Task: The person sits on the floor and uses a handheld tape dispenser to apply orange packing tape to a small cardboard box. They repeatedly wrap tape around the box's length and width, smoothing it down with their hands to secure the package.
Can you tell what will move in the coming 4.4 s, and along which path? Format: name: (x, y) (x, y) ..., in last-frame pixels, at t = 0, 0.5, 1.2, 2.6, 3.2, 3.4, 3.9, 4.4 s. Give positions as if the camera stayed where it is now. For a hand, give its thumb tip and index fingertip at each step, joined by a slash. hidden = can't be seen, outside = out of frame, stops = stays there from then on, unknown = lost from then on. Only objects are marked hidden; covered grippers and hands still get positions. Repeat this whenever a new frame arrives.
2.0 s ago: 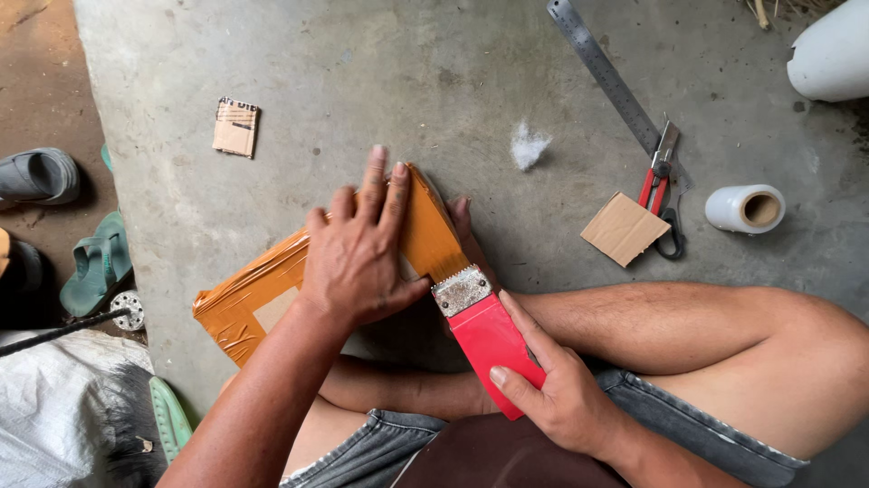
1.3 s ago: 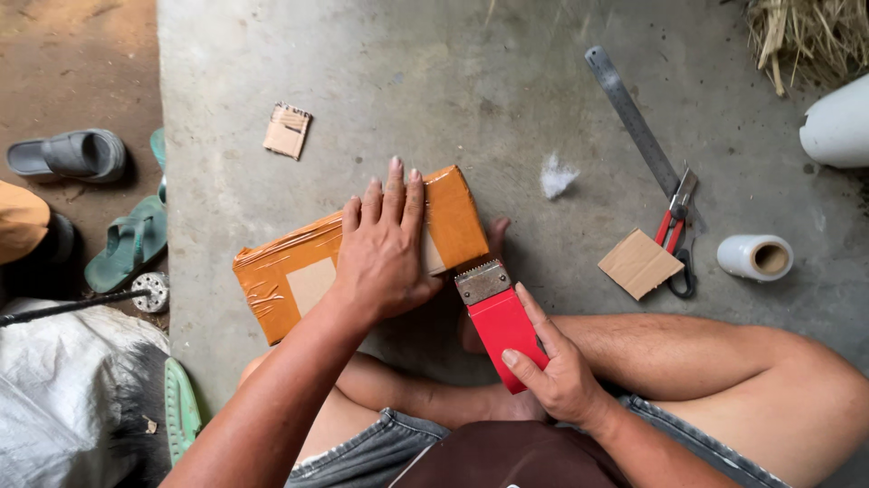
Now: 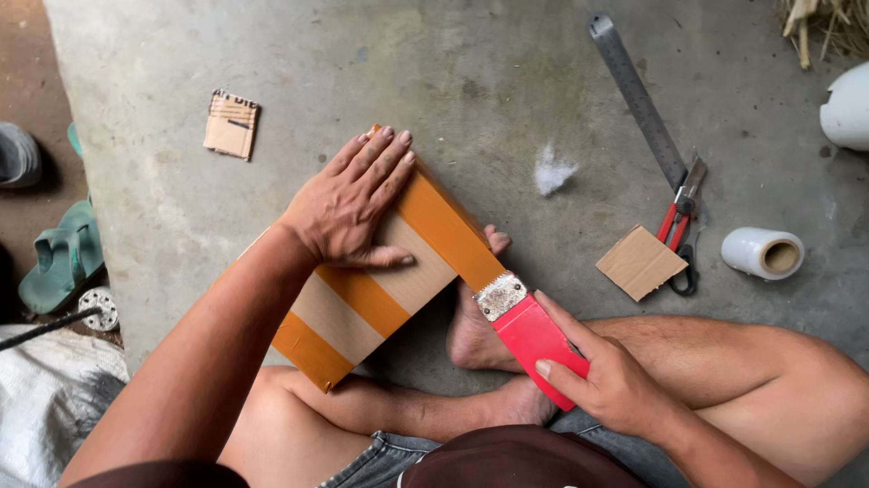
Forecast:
cardboard box with orange tape: (369, 260) (344, 243) (271, 210) (378, 254) (366, 255) (365, 254) (356, 253) (364, 255)
red handheld tape dispenser: (534, 339) (519, 315) (387, 146) (414, 178) (523, 295) (528, 307) (525, 300) (545, 389)
left hand: (418, 260)/(410, 149) (449, 272)/(430, 172) (380, 185)/(293, 81) (371, 176)/(359, 163) (453, 278)/(480, 209) (455, 275)/(482, 206) (454, 274)/(484, 203) (474, 266)/(488, 203)
right hand: (546, 366)/(541, 296) (527, 337)/(528, 272) (385, 166)/(385, 104) (409, 172)/(415, 128) (531, 319)/(525, 250) (534, 327)/(533, 256) (526, 304)/(527, 250) (516, 372)/(510, 357)

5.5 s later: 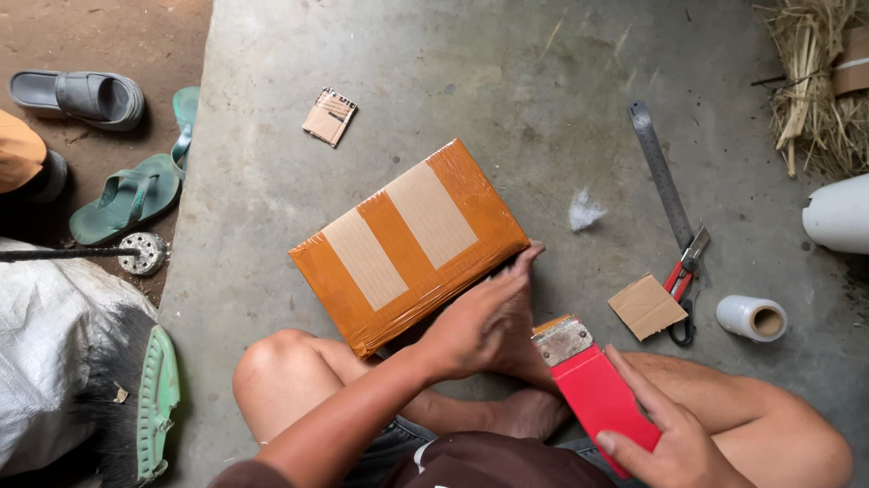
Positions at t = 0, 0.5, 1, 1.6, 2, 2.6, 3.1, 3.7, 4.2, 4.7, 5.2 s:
cardboard box with orange tape: (407, 248) (406, 254) (406, 254) (415, 259) (436, 255) (437, 248) (422, 250) (378, 232) (371, 299) (407, 316) (443, 294)
red handheld tape dispenser: (595, 390) (541, 386) (507, 340) (470, 267) (525, 332) (551, 365) (528, 349) (457, 264) (463, 320) (512, 399) (520, 451)
left hand: (500, 328)/(520, 279) (476, 363)/(493, 355) (424, 201)/(418, 206) (414, 167)/(401, 168) (440, 224)/(430, 159) (480, 346)/(497, 251) (445, 325)/(438, 225) (370, 257)/(348, 150) (407, 339)/(383, 243) (447, 358)/(468, 240) (444, 348)/(465, 235)
right hand: (602, 438)/(609, 353) (551, 442)/(549, 388) (512, 378)/(517, 299) (469, 287)/(483, 225) (535, 363)/(533, 292) (553, 390)/(556, 322) (531, 373)/(539, 313) (456, 286)/(472, 212) (467, 347)/(476, 279) (514, 432)/(524, 352) outside/(538, 430)

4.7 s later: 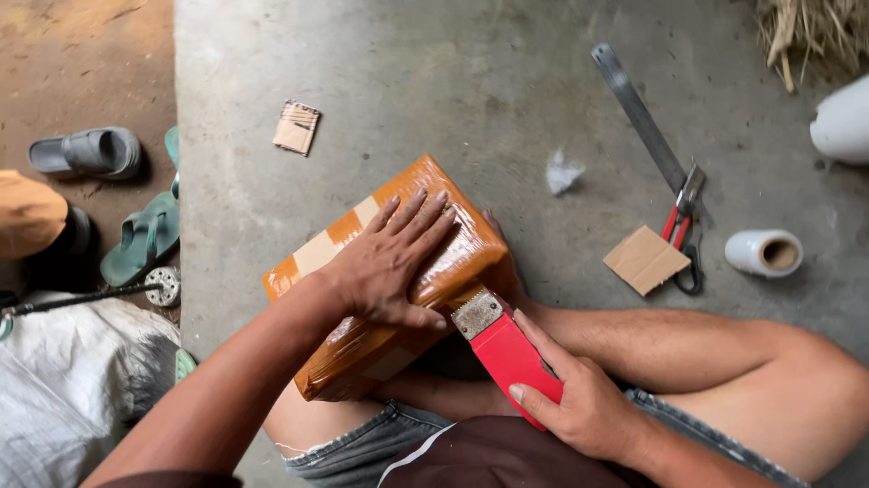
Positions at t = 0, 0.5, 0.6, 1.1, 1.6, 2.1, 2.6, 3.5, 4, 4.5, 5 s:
cardboard box with orange tape: (387, 278) (411, 268) (411, 265) (408, 271) (403, 280) (390, 274) (359, 228) (356, 210) (384, 267) (401, 226) (392, 219)
red handheld tape dispenser: (509, 357) (519, 404) (526, 409) (535, 365) (517, 351) (488, 305) (444, 243) (482, 275) (426, 225) (513, 324) (511, 324)
left hand: (444, 324)/(449, 207) (442, 316)/(451, 206) (444, 318)/(453, 206) (437, 325)/(443, 207) (430, 326)/(437, 205) (402, 261)/(397, 173) (429, 246)/(405, 140) (393, 252)/(364, 146) (382, 208)/(379, 193) (404, 213)/(422, 144) (449, 299)/(478, 221)
right hand: (514, 388)/(518, 310) (551, 455)/(535, 382) (537, 471)/(542, 387) (536, 404)/(541, 330) (523, 379)/(524, 312) (493, 325)/(496, 258) (447, 259)/(452, 199) (488, 303)/(495, 236) (417, 225)/(422, 186) (518, 351)/(531, 282) (514, 344)/(527, 284)

